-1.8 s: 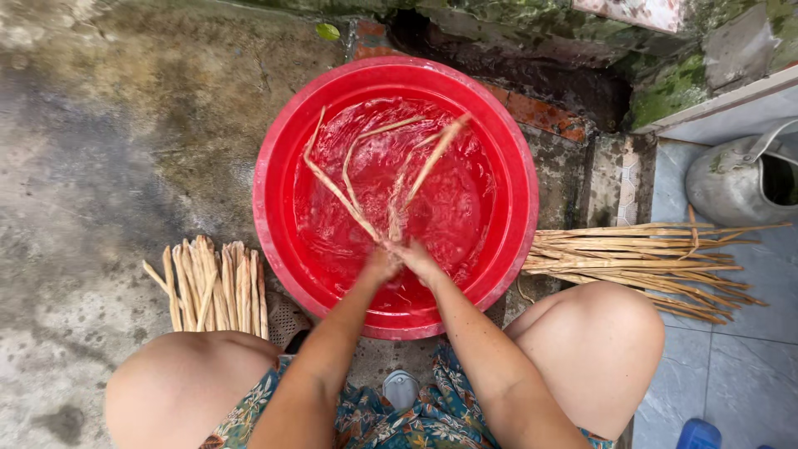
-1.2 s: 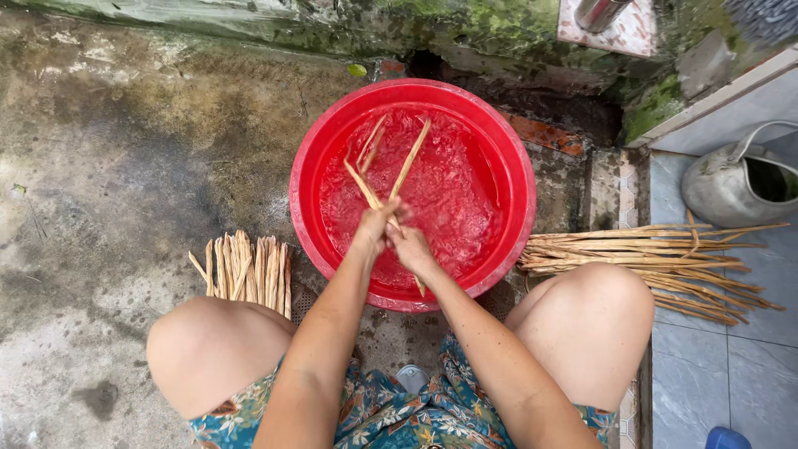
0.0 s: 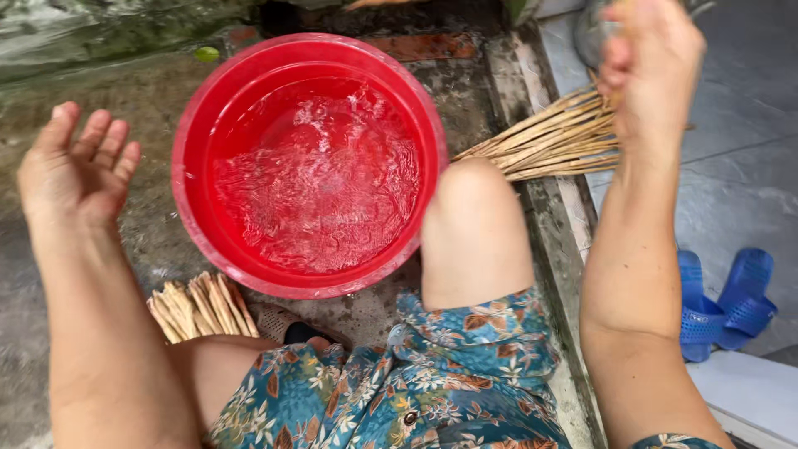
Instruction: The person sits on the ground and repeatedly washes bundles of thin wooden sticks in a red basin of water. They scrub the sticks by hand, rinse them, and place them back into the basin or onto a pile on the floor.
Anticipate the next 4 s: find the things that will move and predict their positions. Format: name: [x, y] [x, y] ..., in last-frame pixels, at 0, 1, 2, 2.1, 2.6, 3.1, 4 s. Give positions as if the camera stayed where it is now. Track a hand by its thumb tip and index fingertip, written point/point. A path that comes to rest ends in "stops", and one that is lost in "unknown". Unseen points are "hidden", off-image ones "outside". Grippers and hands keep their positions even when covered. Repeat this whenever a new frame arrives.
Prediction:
bundle of thin wooden sticks: hidden hidden [176, 387] [144, 375] [65, 414] [65, 245] [308, 153]
left hand: [63, 114]/[75, 111] [154, 343]/[151, 340] [176, 373]/[167, 373] [147, 368]/[139, 372] [107, 355]/[93, 356] [197, 210]/[196, 205] [247, 200]/[247, 180]
right hand: [642, 10]/[618, 29] [490, 165]/[495, 170] [389, 115]/[383, 105] [387, 114]/[382, 103] [397, 123]/[391, 107] [278, 231]/[248, 177] [352, 204]/[351, 190]

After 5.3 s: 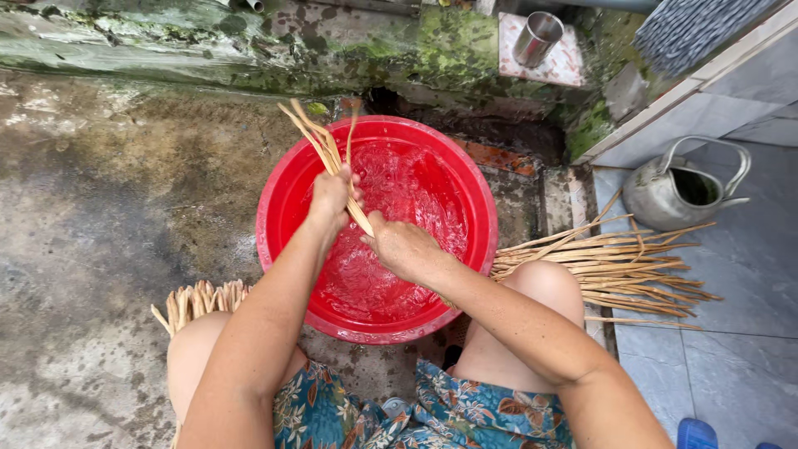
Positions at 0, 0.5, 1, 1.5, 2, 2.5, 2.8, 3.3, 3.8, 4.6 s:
bundle of thin wooden sticks: [358, 212] [312, 202] [406, 162] [315, 198] [370, 193] [302, 137] [308, 126] [369, 187] [417, 207] [437, 193]
left hand: [343, 166]/[351, 172] [209, 138]/[230, 140] [257, 121]/[259, 144] [279, 142]/[298, 152] [392, 186]/[397, 198] [360, 151]/[357, 147] [363, 153]/[361, 146] [389, 198]/[393, 199] [409, 227]/[423, 252] [410, 252]/[425, 254]
right hand: [367, 243]/[379, 237] [395, 254]/[402, 257] [412, 207]/[406, 208] [357, 255]/[361, 257] [379, 231]/[375, 239] [401, 197]/[377, 209] [379, 221]/[371, 214] [377, 242]/[376, 216] [404, 206]/[396, 202] [438, 169]/[428, 164]

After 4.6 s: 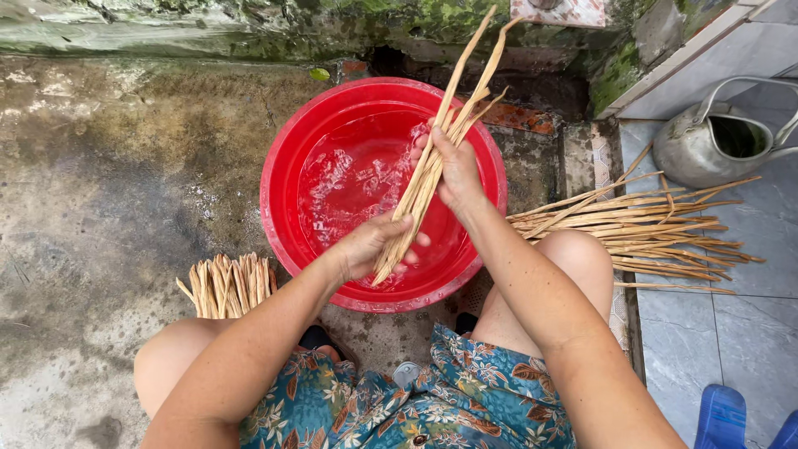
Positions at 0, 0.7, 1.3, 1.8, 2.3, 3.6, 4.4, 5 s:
bundle of thin wooden sticks: [436, 156] [408, 134] [436, 181] [361, 164] [449, 172] [385, 182] [363, 163] [378, 188]
left hand: [409, 220]/[426, 220] [290, 192]/[306, 198] [416, 241]/[414, 269] [362, 208]/[370, 212] [416, 249]/[419, 265] [385, 238]/[394, 254] [371, 225]/[378, 235] [339, 236]/[340, 231]
right hand: [437, 129]/[428, 125] [522, 107]/[496, 116] [437, 137]/[427, 138] [386, 154]/[361, 166] [464, 125]/[449, 132] [439, 153]/[428, 166] [376, 193]/[372, 189] [448, 147]/[478, 136]

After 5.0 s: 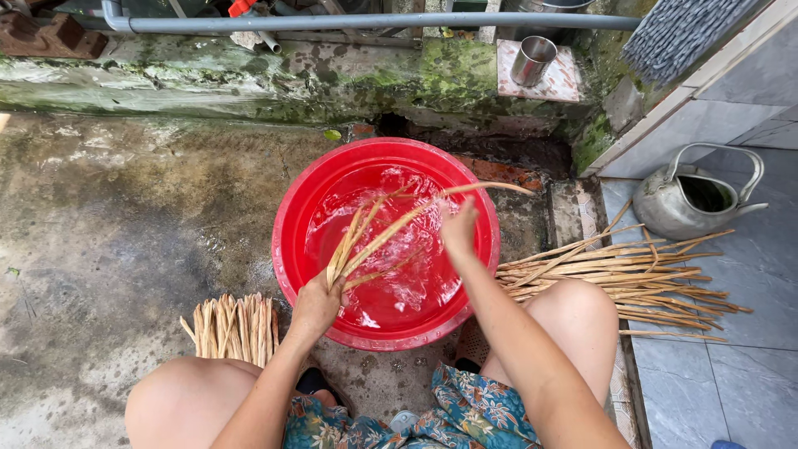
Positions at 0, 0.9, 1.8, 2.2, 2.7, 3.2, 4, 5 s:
bundle of thin wooden sticks: [380, 234] [411, 280] [414, 273] [375, 243] [353, 241] [420, 257] [369, 241] [371, 241]
left hand: [342, 276]/[344, 273] [392, 307]/[379, 329] [390, 309]/[388, 310] [283, 257]/[298, 260] [380, 295]/[384, 316] [368, 299]/[379, 315] [403, 313]/[394, 298] [372, 244]/[376, 245]
right hand: [444, 199]/[471, 191] [456, 214]/[449, 215] [428, 227]/[421, 225] [473, 224]/[466, 227] [355, 255]/[346, 246] [475, 207]/[449, 206] [375, 283]/[371, 294] [381, 286]/[389, 296]

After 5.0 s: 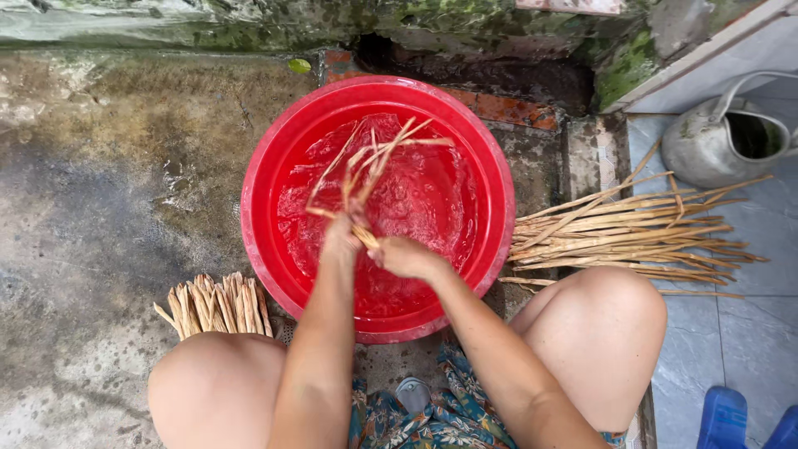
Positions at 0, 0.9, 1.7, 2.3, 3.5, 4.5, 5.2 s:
bundle of thin wooden sticks: [355, 200] [333, 155] [305, 172] [437, 131] [620, 237] hidden hidden
left hand: [357, 199]/[362, 200] [95, 141]/[101, 150] [350, 177]/[333, 175] [218, 97]/[233, 100] unknown
right hand: [372, 255]/[382, 264] [419, 205]/[419, 204] [357, 230]/[355, 238] [631, 185]/[613, 194] [536, 226]/[536, 234] [665, 360]/[662, 356] [643, 222]/[635, 214]

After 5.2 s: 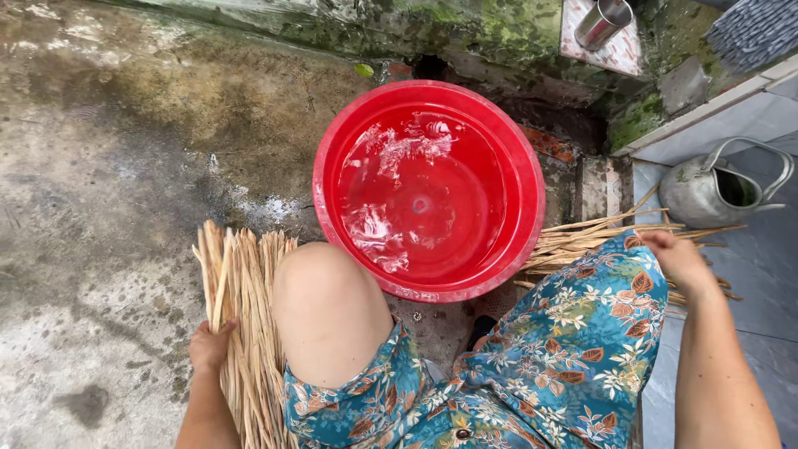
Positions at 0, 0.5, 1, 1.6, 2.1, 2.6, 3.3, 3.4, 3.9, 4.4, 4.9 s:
bundle of thin wooden sticks: [219, 312] [196, 327] [168, 274] [284, 109] [395, 158] [384, 190] [384, 161] [373, 160] [447, 107] [377, 150] [429, 130]
left hand: [238, 319]/[215, 323] [213, 319]/[211, 317] [196, 268]/[187, 263] [385, 185]/[388, 173] [359, 201]/[363, 179] [393, 239]/[380, 232] [334, 96]/[348, 99] [307, 94]/[322, 99] [334, 88]/[323, 111] [353, 102]/[366, 111] [214, 65]/[231, 87]
right hand: [639, 243]/[632, 237] [542, 198]/[535, 187] [539, 220]/[531, 206] [412, 225]/[412, 189] [436, 227]/[447, 207] [416, 253]/[408, 243] [449, 234]/[454, 228] [457, 234]/[458, 231] [480, 185]/[472, 186] [412, 213]/[410, 225] [479, 180]/[463, 179]

